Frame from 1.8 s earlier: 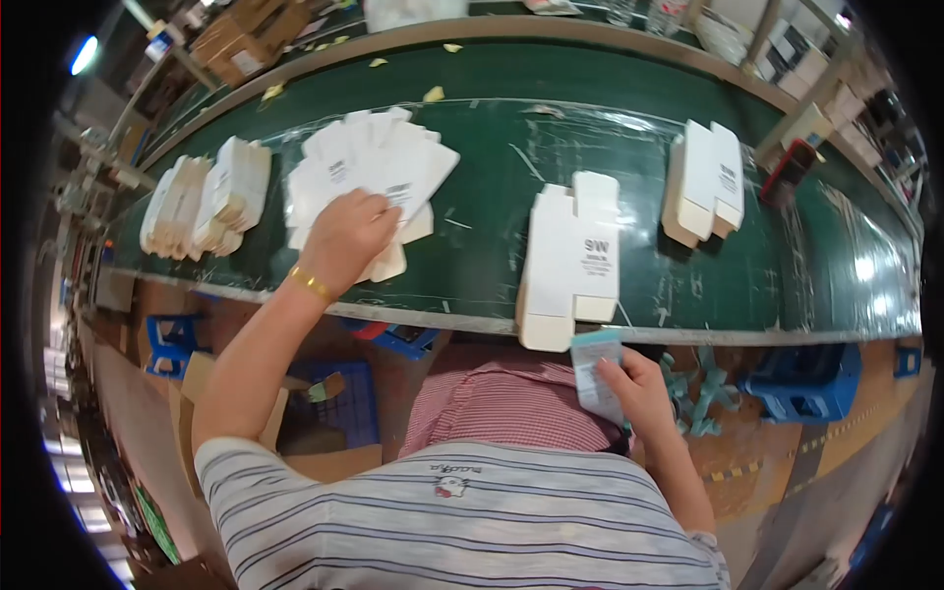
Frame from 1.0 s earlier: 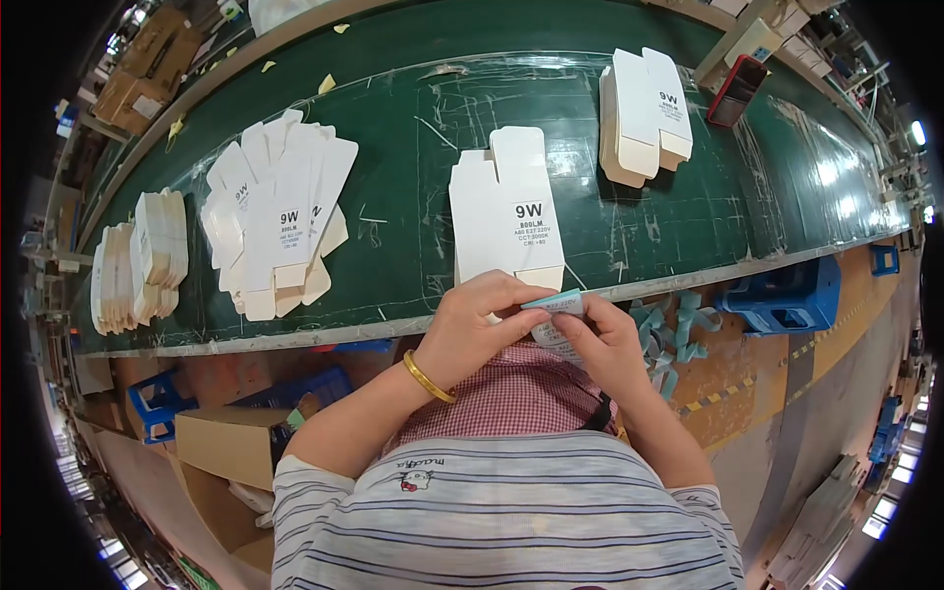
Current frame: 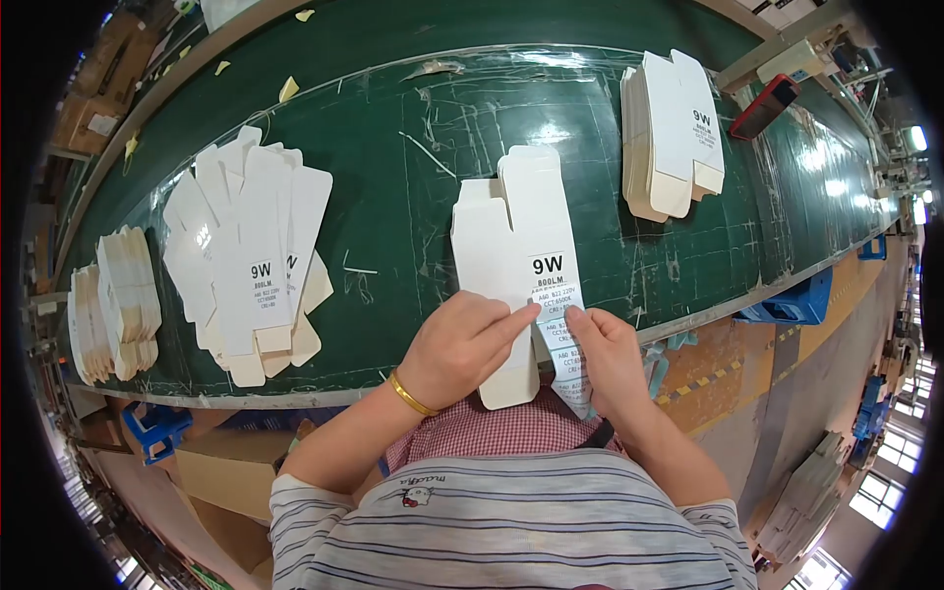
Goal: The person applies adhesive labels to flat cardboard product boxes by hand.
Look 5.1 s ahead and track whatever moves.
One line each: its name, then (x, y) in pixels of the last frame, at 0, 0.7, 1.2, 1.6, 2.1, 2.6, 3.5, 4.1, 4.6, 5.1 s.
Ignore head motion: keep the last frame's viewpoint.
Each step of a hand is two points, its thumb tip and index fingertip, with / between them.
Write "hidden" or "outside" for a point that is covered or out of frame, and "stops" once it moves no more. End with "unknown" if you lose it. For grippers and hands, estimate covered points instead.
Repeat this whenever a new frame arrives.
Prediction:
blue-backed label strip: (563, 347) (561, 347) (563, 349) (568, 360) (579, 423) (598, 418) (582, 431) (585, 416) (576, 394) (563, 361)
flat white 9W box: (516, 270) (516, 270) (516, 270) (516, 270) (516, 270) (515, 278) (252, 272) stops
left hand: (503, 337)/(531, 310) (511, 331)/(534, 297) (514, 329)/(540, 295) (516, 325)/(551, 293) (530, 350)/(556, 321) (539, 370)/(549, 364) (576, 438)/(583, 404) (573, 412)/(577, 388) (539, 366)/(547, 336) (495, 339)/(530, 316)
right hand: (571, 310)/(556, 330) (571, 307)/(555, 327) (571, 311)/(557, 325) (572, 344)/(565, 354) (587, 412)/(582, 418) (609, 418)/(598, 405) (591, 404)/(588, 391) (598, 378)/(602, 391) (584, 361)/(582, 377) (569, 322)/(553, 334)

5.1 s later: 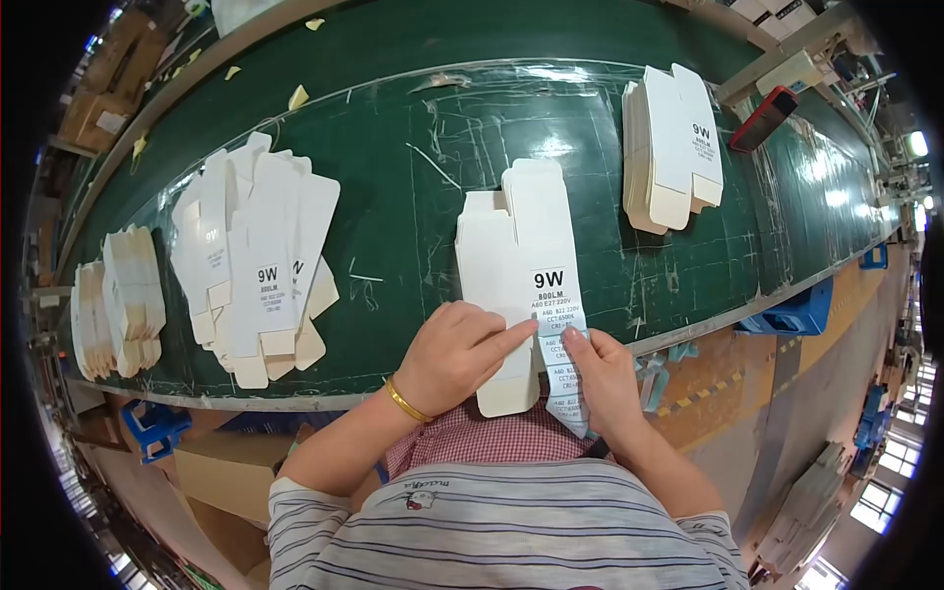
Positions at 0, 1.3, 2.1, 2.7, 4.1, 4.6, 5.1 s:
blue-backed label strip: (563, 369) (559, 368) (555, 426) (594, 423) (575, 437) (570, 415) (574, 427)
flat white 9W box: (518, 280) (518, 280) (518, 280) (515, 280) (258, 276) stops
left hand: (497, 347)/(532, 324) (505, 341)/(538, 311) (526, 343)/(567, 311) (535, 371)/(539, 365) (550, 441)/(554, 410) (555, 428)/(563, 397) (550, 430)/(554, 410)
right hand: (569, 331)/(553, 343) (565, 327)/(550, 339) (565, 420)/(559, 418) (606, 424)/(594, 408) (576, 417)/(587, 402) (579, 414)/(571, 396) (579, 409)/(578, 397)

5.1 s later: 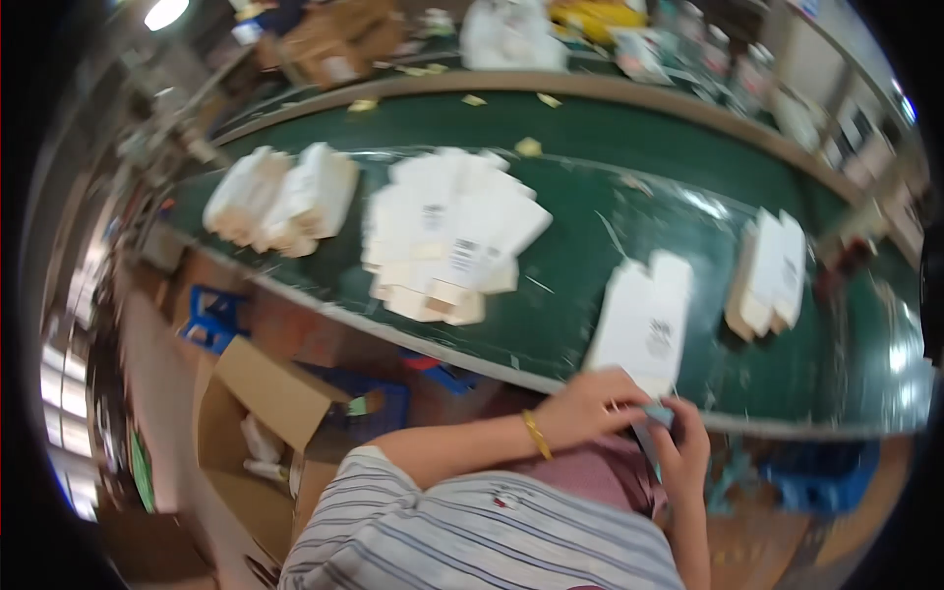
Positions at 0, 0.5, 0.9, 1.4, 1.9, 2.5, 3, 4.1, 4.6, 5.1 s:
blue-backed label strip: (651, 431) (650, 435) (641, 434) (653, 389) (653, 383) (652, 389) (655, 378) (637, 453) (645, 464) (651, 456)
flat white 9W box: (640, 324) (640, 324) (640, 324) (640, 324) (640, 324) (640, 324) (640, 324) (639, 333) (634, 326) (460, 244)
left hand: (637, 418)/(645, 404) (641, 417)/(649, 407) (637, 401)/(647, 388) (619, 359)/(640, 349) (616, 357)/(645, 344) unknown
right hand: (656, 425)/(660, 414) (660, 417)/(665, 422) (655, 416)/(654, 422) (666, 366)/(652, 375) (664, 361)/(651, 378) (664, 359)/(653, 378) (664, 356)/(654, 373) (643, 439)/(639, 451) (654, 451)/(651, 456) (660, 441)/(673, 453)

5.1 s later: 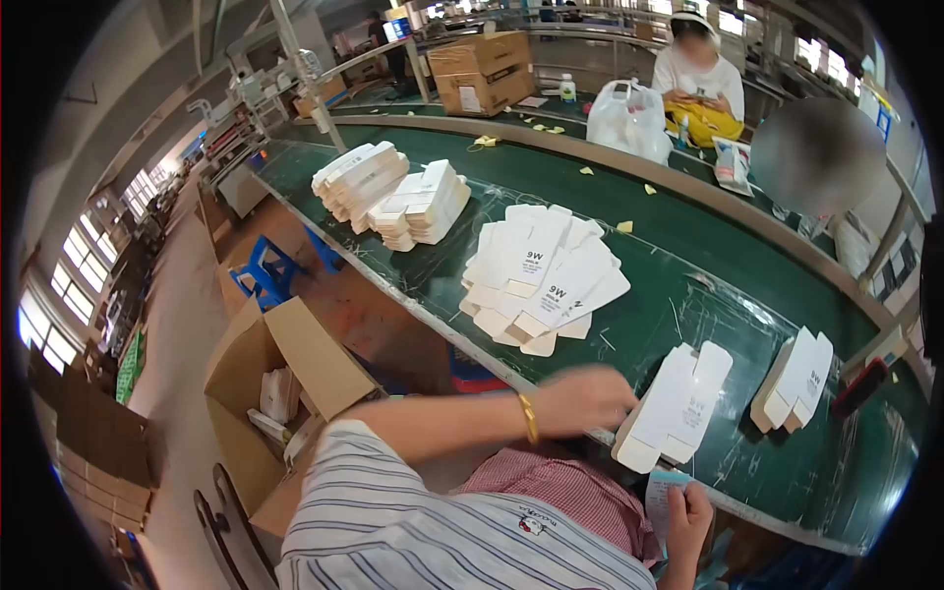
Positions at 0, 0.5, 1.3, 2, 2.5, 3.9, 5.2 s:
blue-backed label strip: (662, 503) (665, 501) (673, 469) (684, 447) (684, 446) (651, 503) (676, 478)
flat white 9W box: (676, 404) (676, 404) (676, 404) (676, 404) (676, 404) (673, 403) (541, 258)
left hand: (616, 424)/(632, 407) (659, 486)/(668, 475) (673, 441)/(685, 432) (656, 414)/(684, 407) (659, 414)/(686, 408) (681, 435)/(703, 424) (666, 475)/(681, 464)
right hand: (674, 491)/(681, 505) (671, 491)/(673, 488) (680, 463)/(676, 473) (693, 433)/(679, 439) (692, 433)/(681, 438) (660, 511)/(653, 516) (673, 483)/(681, 469)

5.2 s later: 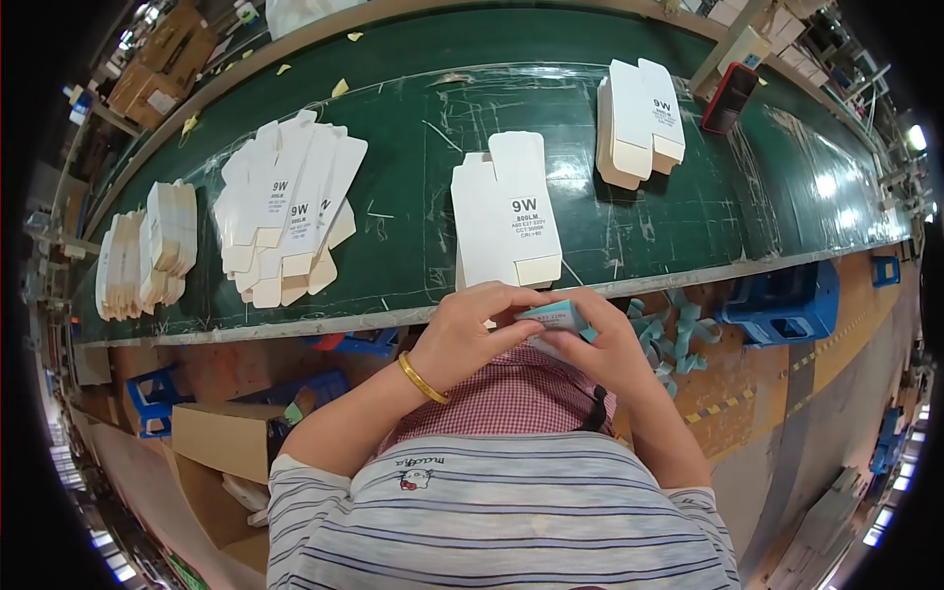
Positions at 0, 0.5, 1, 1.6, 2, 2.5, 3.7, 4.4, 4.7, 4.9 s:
blue-backed label strip: (550, 322) (547, 312) (546, 282) (538, 269) (540, 273) (545, 287) (558, 357) (573, 333) (568, 328) (568, 321)
flat white 9W box: (504, 217) (504, 217) (504, 217) (504, 217) (504, 217) (504, 217) (441, 193) (293, 213) stops
left hand: (533, 328)/(543, 302) (523, 284)/(530, 267) (482, 248)/(498, 228) (485, 254)/(508, 224) (489, 251)/(513, 221) (497, 242)/(525, 219) (430, 239)/(447, 222) (548, 336)/(558, 307) (548, 332)/(558, 307) (548, 324)/(556, 302)
right hand: (552, 327)/(550, 305) (544, 292)/(549, 298) (547, 246)/(535, 266) (540, 241)/(532, 259) (541, 243)/(531, 258) (541, 248)/(532, 264) (566, 338)/(557, 344) (582, 325)/(589, 286) (569, 328)/(574, 320) (568, 312)/(573, 316)

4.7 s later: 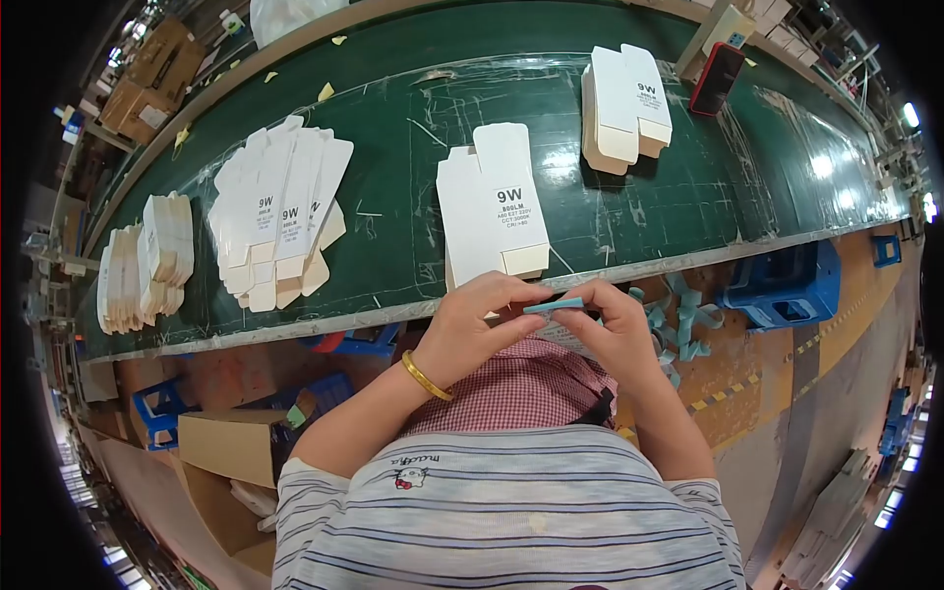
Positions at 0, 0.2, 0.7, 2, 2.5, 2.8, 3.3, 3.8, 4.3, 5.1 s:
blue-backed label strip: (556, 316) (556, 309) (536, 285) (529, 261) (535, 274) (539, 294) (555, 338) (552, 342) (535, 309) (554, 310)
flat white 9W box: (491, 208) (491, 208) (491, 208) (491, 208) (491, 208) (491, 208) (490, 205) (438, 207) (299, 216) (299, 216)
left hand: (535, 321)/(544, 295) (535, 312)/(543, 290) (505, 252)/(514, 234) (475, 240)/(495, 210) (478, 238)/(502, 210) (480, 238)/(505, 212) (522, 248)/(532, 210) (437, 246)/(434, 249) (473, 321)/(475, 275) (531, 312)/(536, 294)
right hand: (558, 316)/(563, 308) (556, 300)/(561, 304) (539, 271)/(537, 279) (528, 235)/(520, 255) (528, 242)/(522, 260) (539, 291)/(536, 306) (560, 331)/(555, 347) (550, 334)/(544, 344) (545, 320)/(544, 321) (554, 314)/(553, 297)

